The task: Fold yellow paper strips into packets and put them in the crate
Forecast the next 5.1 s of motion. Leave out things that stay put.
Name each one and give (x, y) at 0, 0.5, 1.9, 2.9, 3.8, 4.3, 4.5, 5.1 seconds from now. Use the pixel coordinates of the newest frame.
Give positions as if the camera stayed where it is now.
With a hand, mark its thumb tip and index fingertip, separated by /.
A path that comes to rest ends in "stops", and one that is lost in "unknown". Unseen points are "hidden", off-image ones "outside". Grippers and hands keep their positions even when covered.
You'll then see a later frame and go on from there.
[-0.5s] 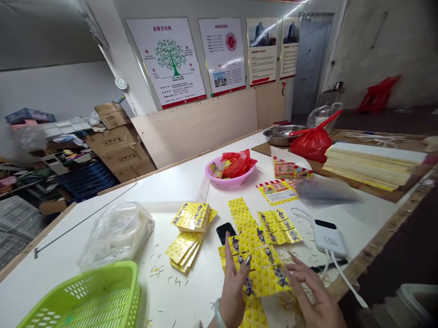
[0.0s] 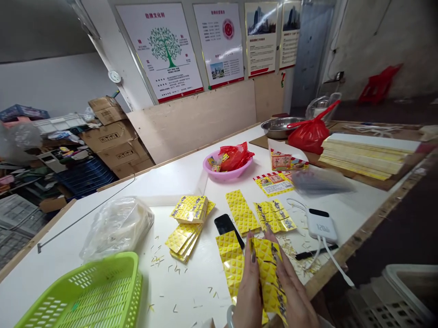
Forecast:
yellow patterned paper strip: (234, 272) (234, 272) (237, 288) (238, 292) (238, 293) (237, 292) (234, 285) (238, 285)
yellow sheet with blue characters: (269, 272) (278, 279) (249, 269) (246, 279) (246, 277) (246, 276) (253, 270) (250, 273)
left hand: (253, 257)/(249, 236) (260, 265)/(269, 243) (230, 265)/(230, 265) (226, 259)/(229, 270) (230, 263)/(229, 267) (219, 246)/(224, 248) (209, 249)/(212, 239) (238, 296)/(240, 291)
right hand: (280, 266)/(272, 241) (280, 271)/(274, 248) (245, 254)/(254, 260) (240, 258)/(246, 268) (241, 260)/(246, 270) (241, 259)/(248, 269) (252, 254)/(258, 263) (247, 253)/(253, 264)

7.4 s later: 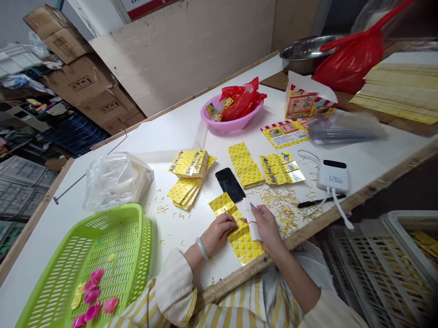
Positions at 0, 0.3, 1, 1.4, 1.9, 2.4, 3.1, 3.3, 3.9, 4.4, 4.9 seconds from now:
yellow patterned paper strip: (239, 231) (239, 231) (237, 229) (240, 231) (242, 232) (243, 235) (241, 232) (241, 233) (235, 235) (232, 234) (225, 246)
yellow sheet with blue characters: (250, 220) (251, 220) (251, 220) (246, 220) (237, 208) (233, 210) (231, 211) (232, 211) (234, 210) (234, 210) (226, 224)
left hand: (234, 227)/(241, 228) (240, 229)/(240, 231) (203, 213)/(201, 212) (228, 218)/(228, 217) (230, 217)/(233, 218) (232, 216)/(232, 218) (237, 229)/(235, 230) (236, 229)/(235, 231) (231, 229)/(230, 217) (226, 218)/(224, 208) (217, 236)/(215, 221)
right hand: (250, 204)/(253, 212) (251, 205)/(254, 213) (249, 206)/(253, 212) (241, 208)/(247, 212) (235, 208)/(240, 210) (234, 209)/(238, 210) (230, 210)/(236, 210) (230, 211)/(237, 211) (236, 217)/(239, 213) (232, 214)/(239, 213) (226, 225)/(233, 225)

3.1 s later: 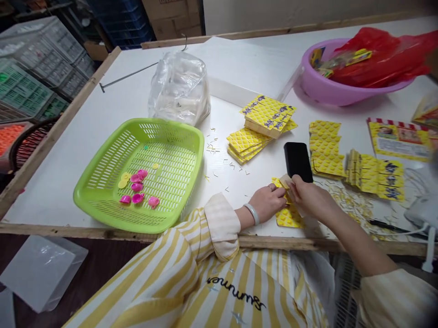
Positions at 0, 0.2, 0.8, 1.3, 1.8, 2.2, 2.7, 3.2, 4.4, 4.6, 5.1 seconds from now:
yellow patterned paper strip: (288, 209) (288, 210) (287, 209) (284, 206) (275, 212) (274, 213) (278, 212) stops
yellow sheet with blue characters: (288, 186) (289, 186) (289, 187) (293, 186) (277, 194) (277, 201) (280, 207) (281, 206) (284, 208) (281, 209) (281, 210)
left hand: (289, 205)/(280, 204) (287, 204)/(280, 204) (286, 202)/(290, 191) (285, 190)/(288, 180) (267, 200)/(273, 186) (266, 196)/(279, 183) (273, 207)/(280, 183) (276, 209)/(282, 181) (278, 205)/(282, 196) stops
right hand: (289, 185)/(292, 188) (290, 186)/(293, 189) (291, 194)/(293, 192) (291, 189)/(295, 192) (278, 196)/(283, 199) (276, 196)/(280, 193) (288, 216)/(288, 225) (288, 214)/(285, 222) (291, 206)/(289, 202) (285, 205)/(279, 203) (289, 206)/(290, 200)

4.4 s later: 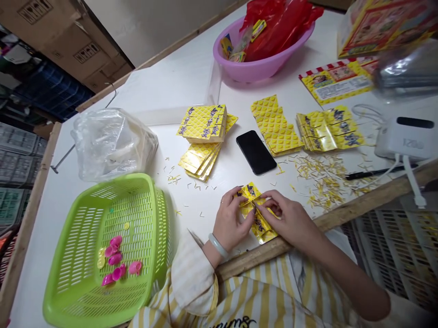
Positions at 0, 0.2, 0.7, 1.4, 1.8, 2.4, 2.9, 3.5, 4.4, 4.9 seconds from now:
left hand: (251, 211)/(250, 201) (251, 212)/(252, 201) (250, 209)/(252, 201) (246, 208)/(250, 200) (248, 207)/(250, 200) (253, 223)/(256, 214) (248, 223)/(257, 215) (252, 222)/(257, 215) (251, 216)/(256, 208) (253, 216)/(257, 209)
right hand: (262, 207)/(261, 203) (259, 207)/(254, 206) (264, 204)/(262, 198) (259, 209)/(258, 202) (259, 198)/(252, 193) (270, 225)/(264, 218) (267, 217)/(260, 215) (269, 219)/(262, 220) (254, 199)/(251, 192) (250, 198)/(244, 199)

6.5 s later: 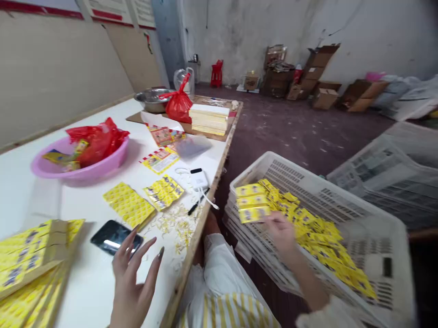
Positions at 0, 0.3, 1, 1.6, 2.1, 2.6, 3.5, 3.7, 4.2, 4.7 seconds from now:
yellow patterned paper strip: (129, 204) (129, 204) (135, 208) (111, 265) (143, 288) (137, 280) (128, 281) (127, 282) (127, 271) outside
yellow sheet with blue characters: (165, 192) (165, 192) (165, 192) (165, 192) (169, 200) (179, 211) stops
left hand: (162, 254)/(158, 237) (138, 192)/(140, 191) (139, 206)/(142, 205) (109, 262)/(118, 245) (109, 284)/(97, 266) (99, 274)/(107, 271) (73, 278)/(72, 292) (74, 278)/(73, 294) (77, 286)/(89, 271) (82, 299)/(114, 271)

